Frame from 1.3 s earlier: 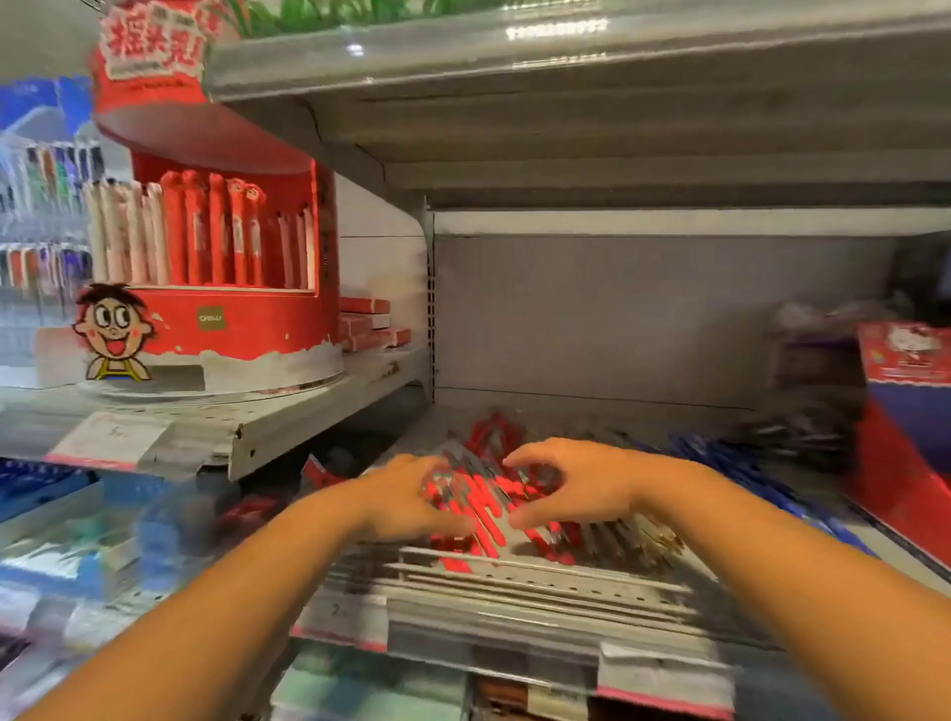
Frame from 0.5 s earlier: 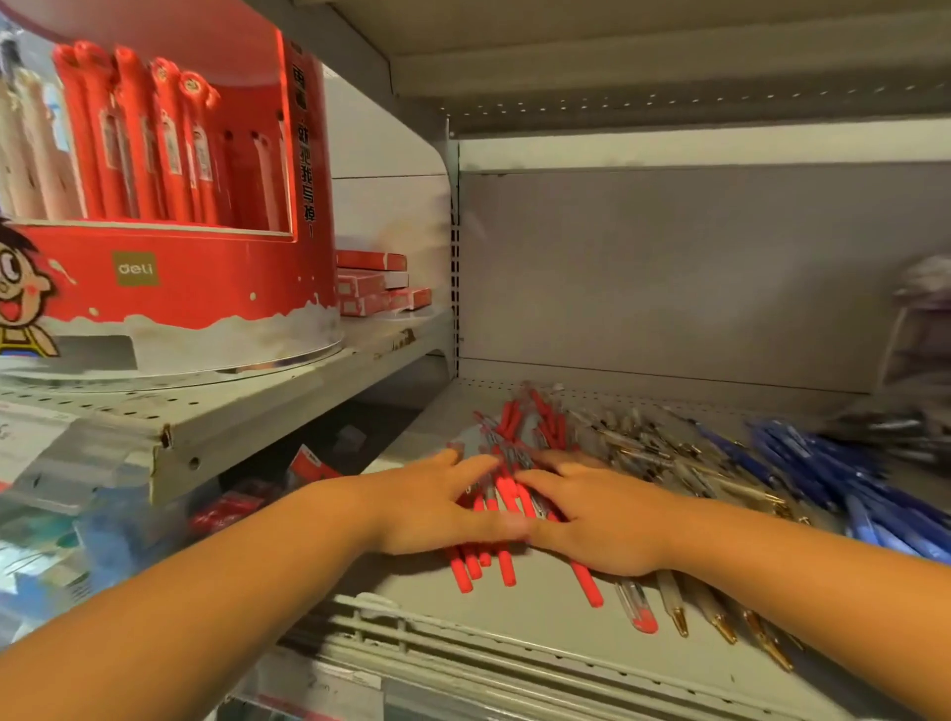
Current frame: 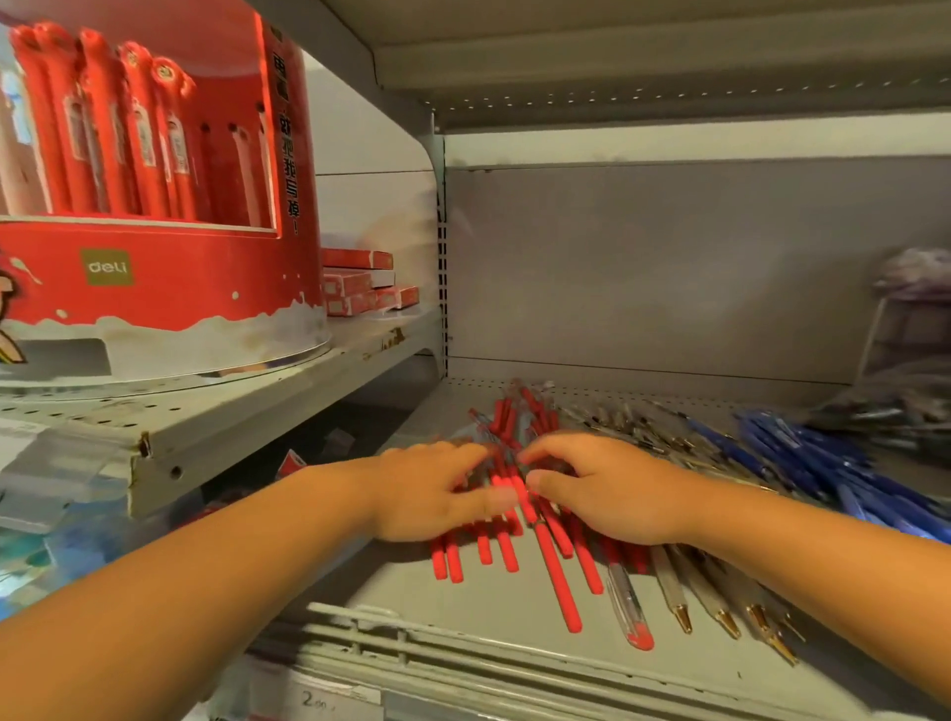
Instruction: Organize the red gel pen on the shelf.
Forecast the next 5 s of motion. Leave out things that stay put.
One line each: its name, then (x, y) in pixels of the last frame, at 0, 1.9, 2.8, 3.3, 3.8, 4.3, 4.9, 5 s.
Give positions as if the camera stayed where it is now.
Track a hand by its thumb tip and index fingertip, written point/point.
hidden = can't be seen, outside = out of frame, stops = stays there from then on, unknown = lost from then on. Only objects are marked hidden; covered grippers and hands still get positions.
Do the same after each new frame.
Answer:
bunch of red gel pens: (513, 508) (507, 497) (530, 507) (534, 519) (538, 525) (532, 516) (542, 520) (540, 519)
left hand: (526, 498)/(509, 475) (504, 401)/(499, 410) (495, 484)/(479, 489) (510, 469)/(485, 480) (529, 443)/(513, 449) (478, 482)/(475, 483) (530, 487)/(489, 459) (559, 504)/(503, 445)
right hand: (516, 469)/(505, 466) (526, 413)/(526, 409) (537, 449)/(532, 471) (546, 459)/(544, 482) (520, 498)/(530, 463) (522, 454)/(512, 446) (497, 465)/(487, 402) (507, 459)/(492, 411)

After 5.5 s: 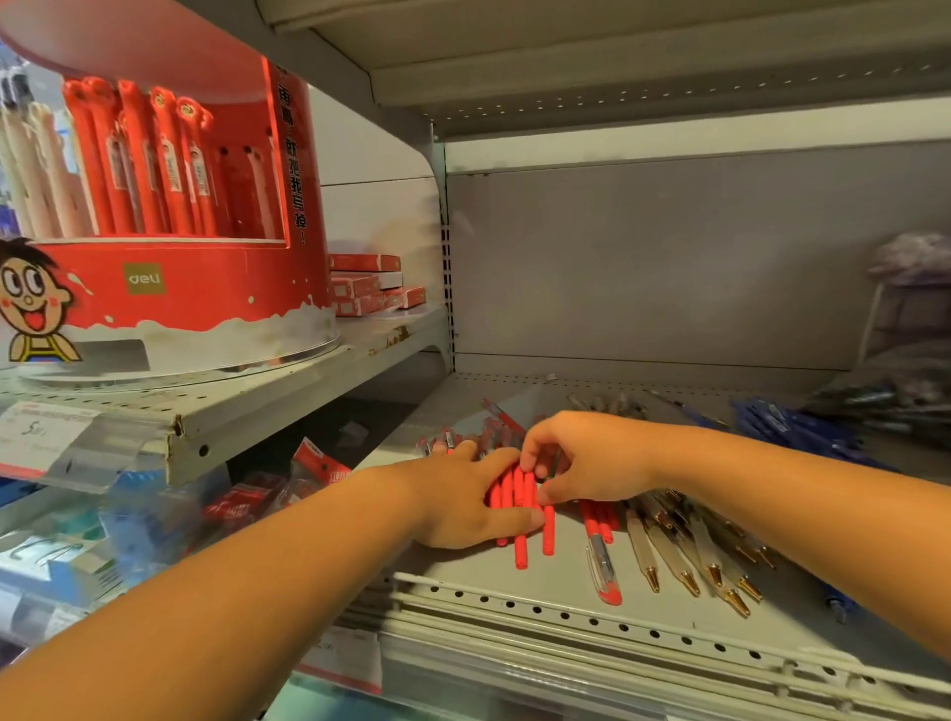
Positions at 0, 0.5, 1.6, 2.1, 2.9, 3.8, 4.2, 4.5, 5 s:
bunch of red gel pens: (520, 494) (520, 488) (525, 484) (522, 474) (519, 475) (524, 481) (526, 482) (523, 472) (530, 478)
left hand: (542, 522)/(525, 456) (523, 589)/(542, 450) (545, 544)/(550, 455) (552, 545)/(561, 463) (550, 538)/(552, 459) (546, 529)/(531, 443) (544, 522)/(531, 443) (540, 507)/(521, 438) (503, 448)/(495, 453)
right hand: (526, 491)/(516, 472) (561, 460)/(539, 438) (529, 439)/(519, 431) (512, 398)/(503, 396) (538, 418)/(537, 417) (498, 412)/(472, 403) (465, 377)/(468, 425) (503, 384)/(495, 396) (578, 474)/(597, 474)

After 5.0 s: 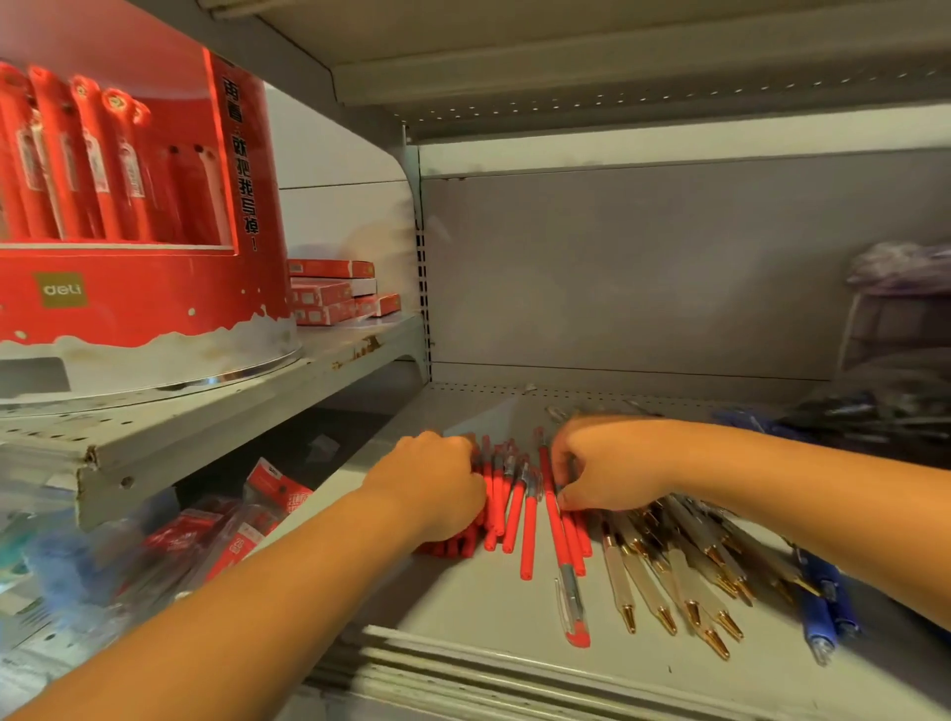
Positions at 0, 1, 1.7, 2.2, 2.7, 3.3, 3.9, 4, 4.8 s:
bunch of red gel pens: (502, 498) (465, 490) (469, 506) (486, 522) (455, 482) (457, 477) (467, 506) (456, 500) (467, 489)
red gel pen with clear cap: (563, 557) (536, 550) (538, 456) hidden hidden hidden hidden hidden hidden
left hand: (473, 468)/(466, 472) (577, 594)/(505, 573) (495, 393)/(487, 387) (512, 471)/(521, 489) (582, 577)/(581, 502) (576, 545)/(568, 493) (476, 472)/(454, 452) (475, 470)/(452, 450) (456, 441)/(426, 430)
right hand: (552, 495)/(572, 494) (554, 496)/(540, 503) (532, 477)/(523, 477) (522, 455)/(533, 474) (530, 444)/(510, 449) (543, 453)/(509, 440) (471, 497)/(492, 486) (479, 503)/(487, 487) (601, 416)/(594, 433)

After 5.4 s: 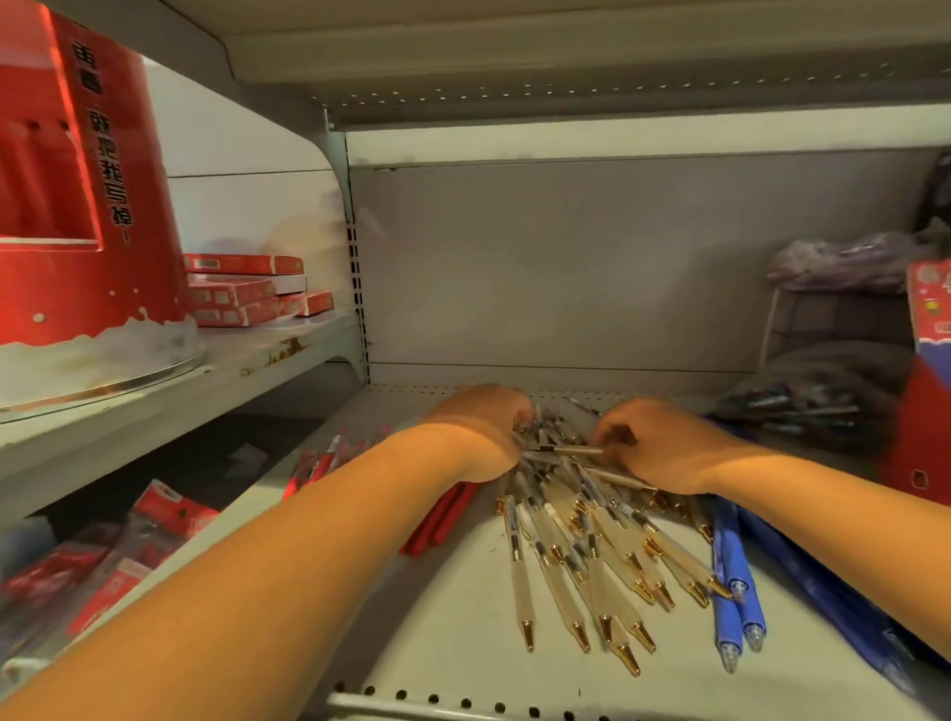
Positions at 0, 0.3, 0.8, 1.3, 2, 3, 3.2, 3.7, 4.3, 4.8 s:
bunch of beige pens with gold tips: (591, 528) (591, 528) (591, 528) (591, 528) (585, 549) (573, 553) (574, 553) (585, 553) (581, 535) (583, 540)
beige pen with gold tip: (572, 449) (572, 450) (576, 460) (503, 451) hidden hidden hidden hidden hidden hidden
left hand: (508, 441)/(528, 419) (513, 460)/(545, 451) (521, 450)/(535, 453) (485, 430)/(499, 422) (527, 500)/(505, 495) (492, 500)/(483, 494) (494, 499)/(484, 493) (497, 493)/(498, 467) (499, 492)/(494, 458) (511, 457)/(502, 423)
right hand: (598, 445)/(585, 451) (589, 447)/(580, 452) (601, 482)/(590, 461) (513, 467)/(511, 449) (498, 554)/(529, 494) (503, 534)/(531, 529) (508, 530)/(534, 522) (523, 528)/(541, 523) (493, 461)/(499, 465) (506, 515)/(519, 486)

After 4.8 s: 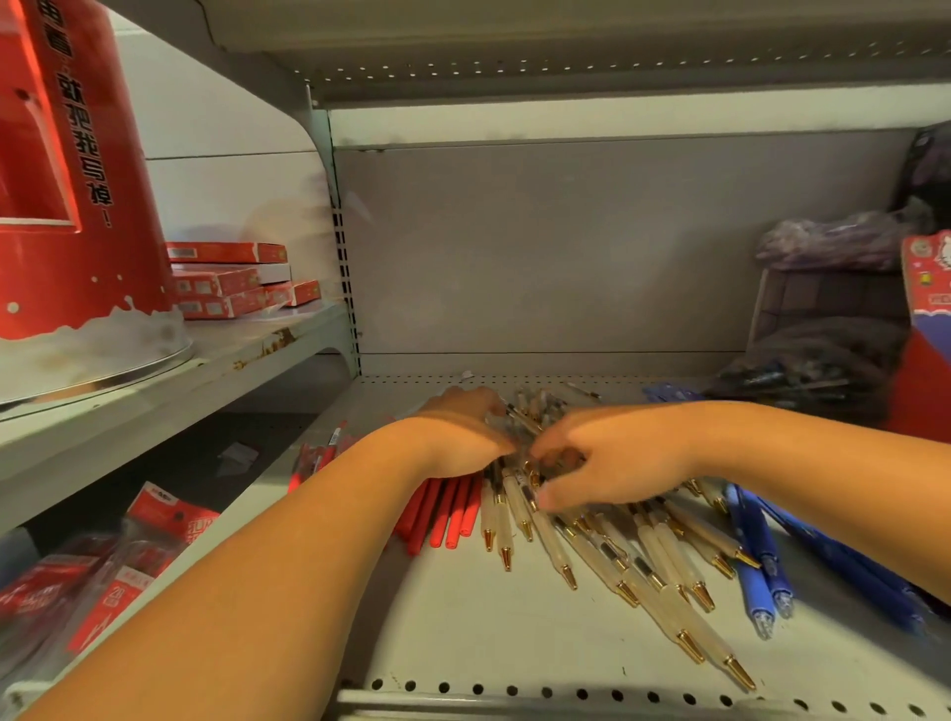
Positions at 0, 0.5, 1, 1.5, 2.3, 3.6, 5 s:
bunch of beige pens with gold tips: (606, 520) (592, 516) (607, 514) (595, 505) (584, 503) (610, 518) (599, 517)
left hand: (524, 442)/(510, 408) (548, 431)/(544, 442) (545, 432)/(533, 445) (537, 413)/(535, 425) (527, 421)/(531, 426) (538, 421)/(541, 407) (547, 452)/(559, 450)
right hand: (528, 499)/(533, 470) (541, 591)/(503, 462) (559, 423)/(545, 428) (499, 418)/(522, 430) (498, 410)/(508, 408) (529, 451)/(536, 448) (605, 561)/(591, 565)

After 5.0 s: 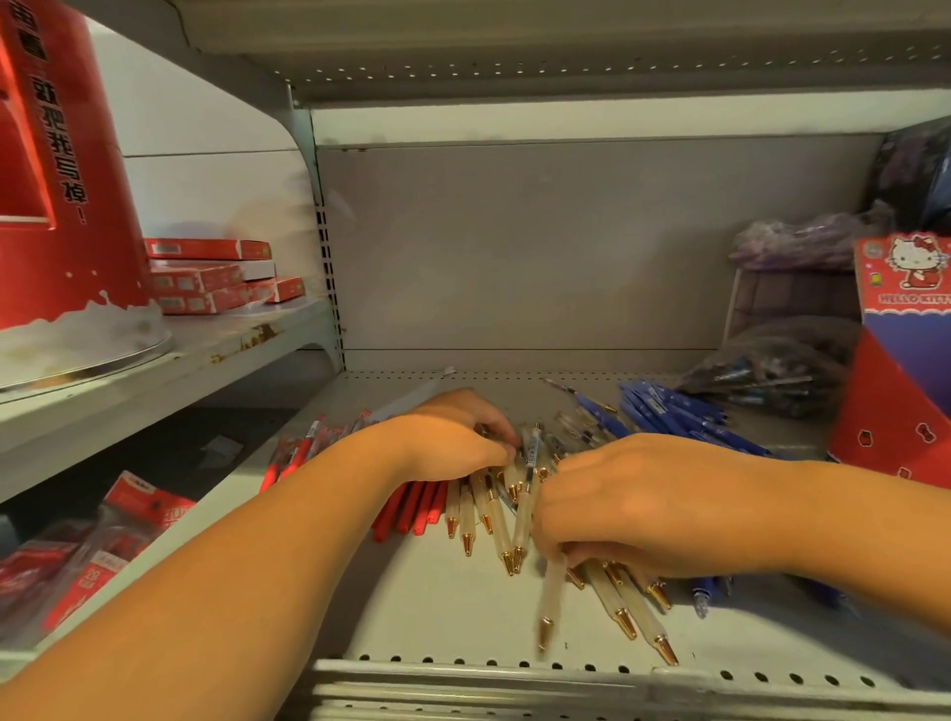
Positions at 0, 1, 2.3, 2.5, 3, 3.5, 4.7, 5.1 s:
bunch of beige pens with gold tips: (557, 505) (575, 506) (564, 494) (562, 494) (569, 507) (571, 505) (575, 508) (579, 505)
beige pen with gold tip: hidden hidden (507, 392) (503, 431) hidden hidden hidden hidden
left hand: (514, 445)/(527, 443) (536, 463)/(494, 484) (508, 449)/(475, 454) (456, 430)/(457, 446) (487, 466)/(466, 470) (524, 477)/(496, 448) (546, 482)/(524, 426) (558, 619)/(544, 442)
right hand: (556, 546)/(543, 549) (516, 444)/(535, 454) (509, 339)/(510, 336) (492, 375)/(501, 367) (527, 452)/(556, 456) (519, 428)/(542, 446) (488, 442)/(496, 453) (524, 402)/(514, 405)

